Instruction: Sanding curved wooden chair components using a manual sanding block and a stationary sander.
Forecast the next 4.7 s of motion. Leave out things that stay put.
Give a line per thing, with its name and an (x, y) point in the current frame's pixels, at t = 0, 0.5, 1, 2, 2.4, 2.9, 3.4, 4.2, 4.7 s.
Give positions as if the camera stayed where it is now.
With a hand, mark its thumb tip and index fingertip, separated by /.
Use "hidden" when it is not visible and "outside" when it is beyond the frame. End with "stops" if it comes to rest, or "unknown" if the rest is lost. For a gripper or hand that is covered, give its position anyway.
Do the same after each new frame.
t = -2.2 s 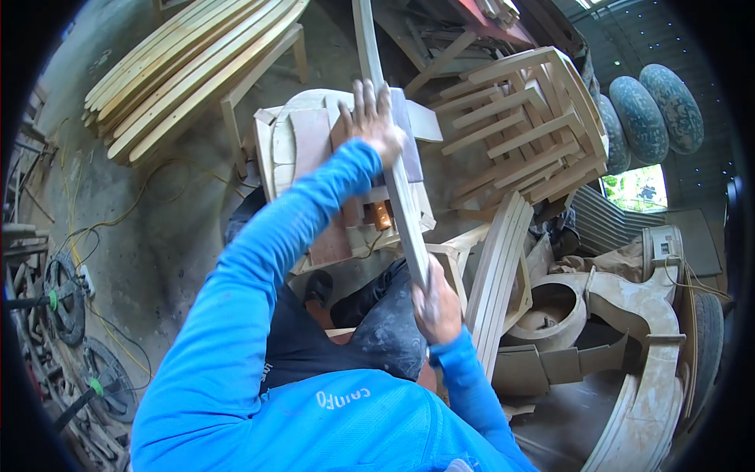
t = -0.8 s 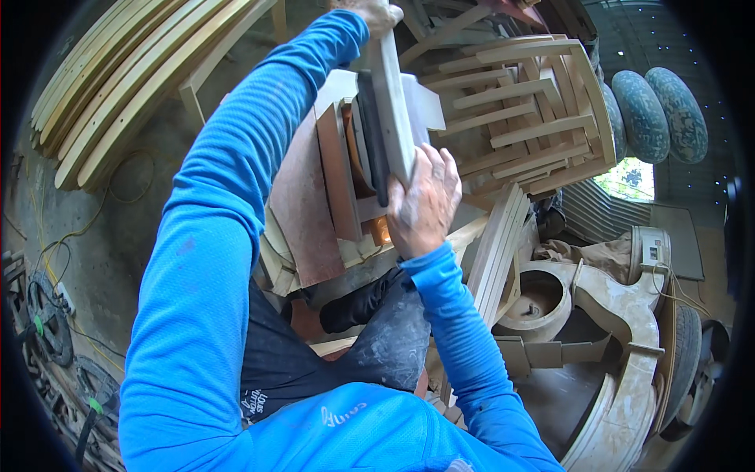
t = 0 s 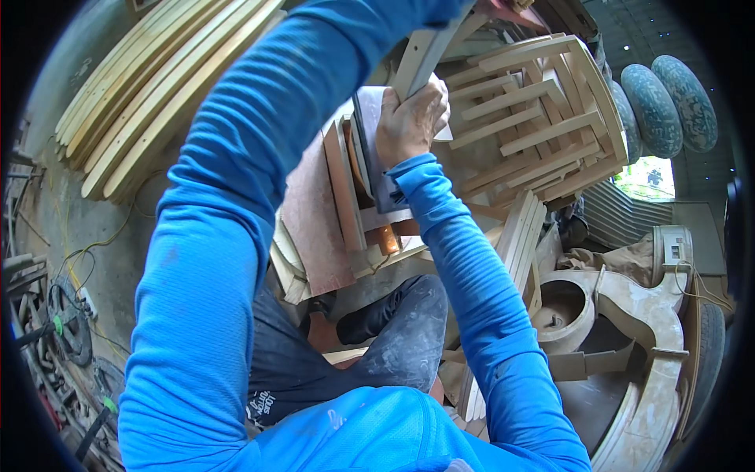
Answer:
curved wooden chair rail: (439, 26) (717, 191) (651, 259) (476, 234) (436, 178) (402, 131) (440, 224) (405, 138) (460, 256)

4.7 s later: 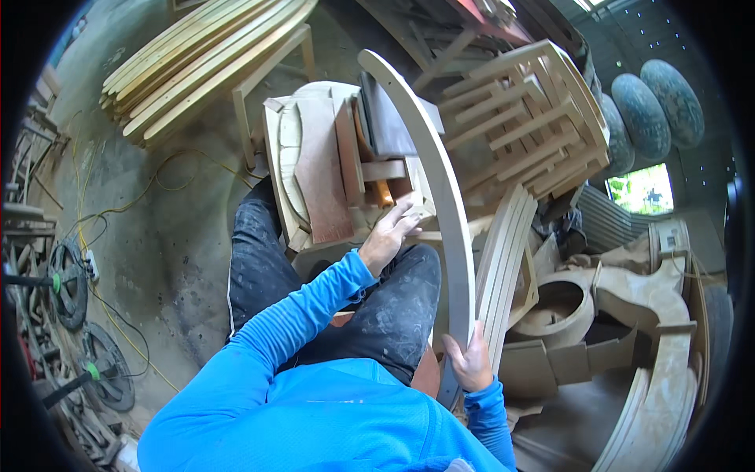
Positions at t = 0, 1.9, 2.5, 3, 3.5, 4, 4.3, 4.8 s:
curved wooden chair rail: (448, 201) (444, 201) (410, 140) (423, 163) (409, 125) (425, 160) (447, 226) (431, 121)
left hand: (413, 216)/(411, 201) (464, 196)/(448, 141) (404, 90)/(394, 66) (441, 180)/(433, 140) (400, 79)/(388, 59) (439, 162)/(428, 124) (460, 215)/(457, 178) (409, 180)/(403, 142)
right hand: (445, 337)/(458, 322) (444, 318)/(454, 306) (408, 198)/(421, 183) (428, 299)/(443, 284) (411, 183)/(424, 174) (433, 271)/(448, 259) (441, 351)/(457, 343) (438, 161)/(451, 147)

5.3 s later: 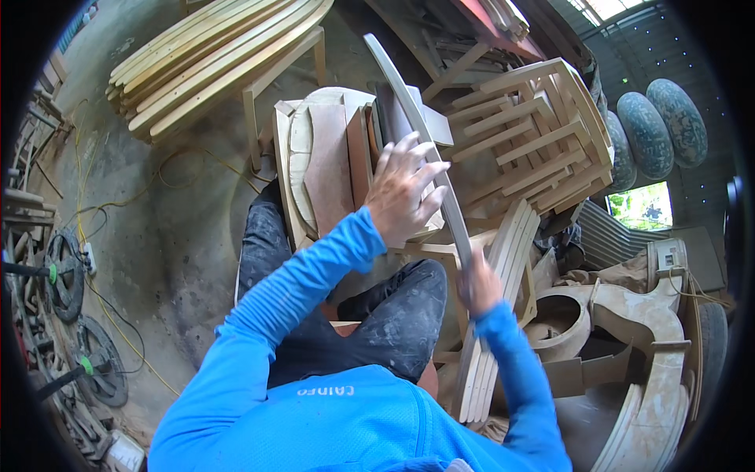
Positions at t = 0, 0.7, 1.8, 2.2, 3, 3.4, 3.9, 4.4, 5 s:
curved wooden chair rail: (438, 175) (467, 172) (515, 251) (512, 266) (484, 141) (465, 147) (515, 271) (505, 168) (460, 166)
left hand: (438, 191)/(442, 165) (440, 197)/(436, 162) (515, 264)/(529, 257) (525, 278)/(542, 272) (434, 153)/(441, 103) (439, 194)/(443, 135) (507, 273)/(510, 249) (447, 155)/(451, 106) (427, 201)/(438, 141)
right hand: (462, 272)/(471, 252) (498, 265)/(506, 241) (567, 392)/(587, 391) (616, 392)/(614, 374) (522, 152)/(532, 156) (480, 151)/(499, 151) (634, 418)/(644, 412) (585, 220)/(597, 215) (475, 188)/(492, 178)

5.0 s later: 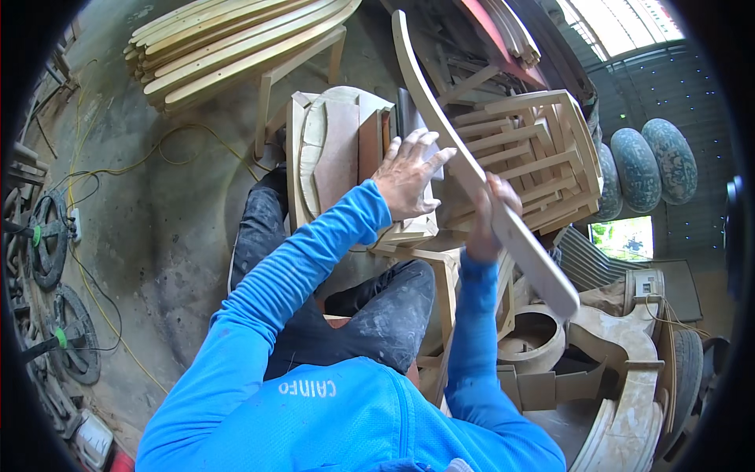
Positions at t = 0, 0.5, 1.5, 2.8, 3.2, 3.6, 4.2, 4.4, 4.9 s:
curved wooden chair rail: (472, 177) (532, 294) (464, 174) (459, 167) (459, 221) (491, 278) (465, 159) (458, 138) (485, 231)
left hand: (435, 205)/(454, 152) (513, 286)/(529, 271) (439, 180)/(465, 138) (431, 250)/(450, 215) (447, 230)/(460, 199) (498, 253)/(507, 226) (463, 179)/(457, 147) (462, 228)/(463, 190) (500, 203)/(492, 183)
right hand: (482, 198)/(500, 191) (572, 448)/(590, 447) (463, 213)/(470, 211) (452, 177)/(465, 156) (452, 279)/(474, 249) (471, 397)/(498, 367) (476, 229)/(494, 189) (457, 162)/(469, 129) (481, 358)/(509, 324)

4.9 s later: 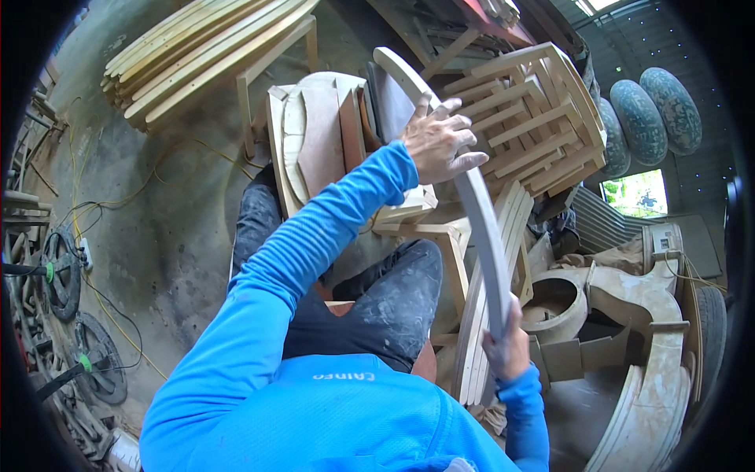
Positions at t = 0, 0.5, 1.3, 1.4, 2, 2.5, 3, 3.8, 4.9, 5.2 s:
curved wooden chair rail: (472, 192) (559, 181) (451, 136) (439, 114) (450, 168) (456, 228) (440, 138) (454, 181) (424, 118) (424, 175)
left hand: (481, 160)/(470, 141) (555, 161)/(527, 142) (447, 184)/(438, 145) (437, 208)/(429, 167) (447, 212)/(473, 181) (464, 255)/(479, 247) (427, 162)/(445, 125) (464, 229)/(485, 177) (418, 207)/(406, 168) (423, 204)/(407, 190)
right hand: (490, 330)/(515, 290) (627, 353)/(647, 295) (475, 228)/(486, 203) (464, 183)/(471, 159) (489, 277)/(492, 247) (519, 368)/(528, 323) (500, 251)/(500, 206) (521, 290)/(520, 260) (440, 147)/(446, 124) (460, 290)/(471, 246)

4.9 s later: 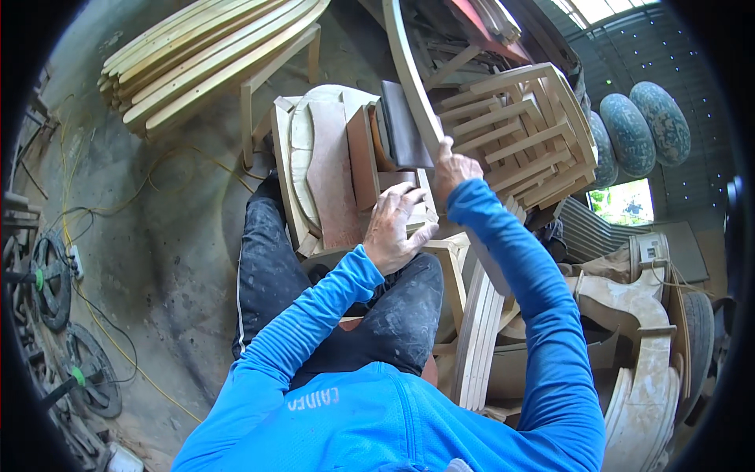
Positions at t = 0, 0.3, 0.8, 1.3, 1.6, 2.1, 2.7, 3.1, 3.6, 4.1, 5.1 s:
curved wooden chair rail: (434, 139) (432, 195) (498, 195) (542, 143) (436, 261) (465, 246) (450, 148) (430, 118) (456, 225) (458, 173) (465, 218)
left hand: (432, 229)/(421, 191) (434, 225)/(416, 209) (521, 244)/(511, 197) (567, 169)/(552, 141) (452, 291)/(463, 267) (469, 302)/(482, 278) (412, 213)/(412, 178) (352, 221)/(343, 189) (478, 242)/(484, 207) (444, 165)/(440, 134) (449, 233)/(468, 220)
right hand: (448, 169)/(455, 146) (464, 305)/(475, 264) (452, 334)/(465, 306) (486, 320)/(509, 302) (480, 332)/(507, 309) (462, 360)/(473, 349) (458, 200)/(469, 184) (433, 129)/(437, 119) (467, 363)/(480, 347) (485, 267)/(494, 244) (498, 343)/(502, 321)

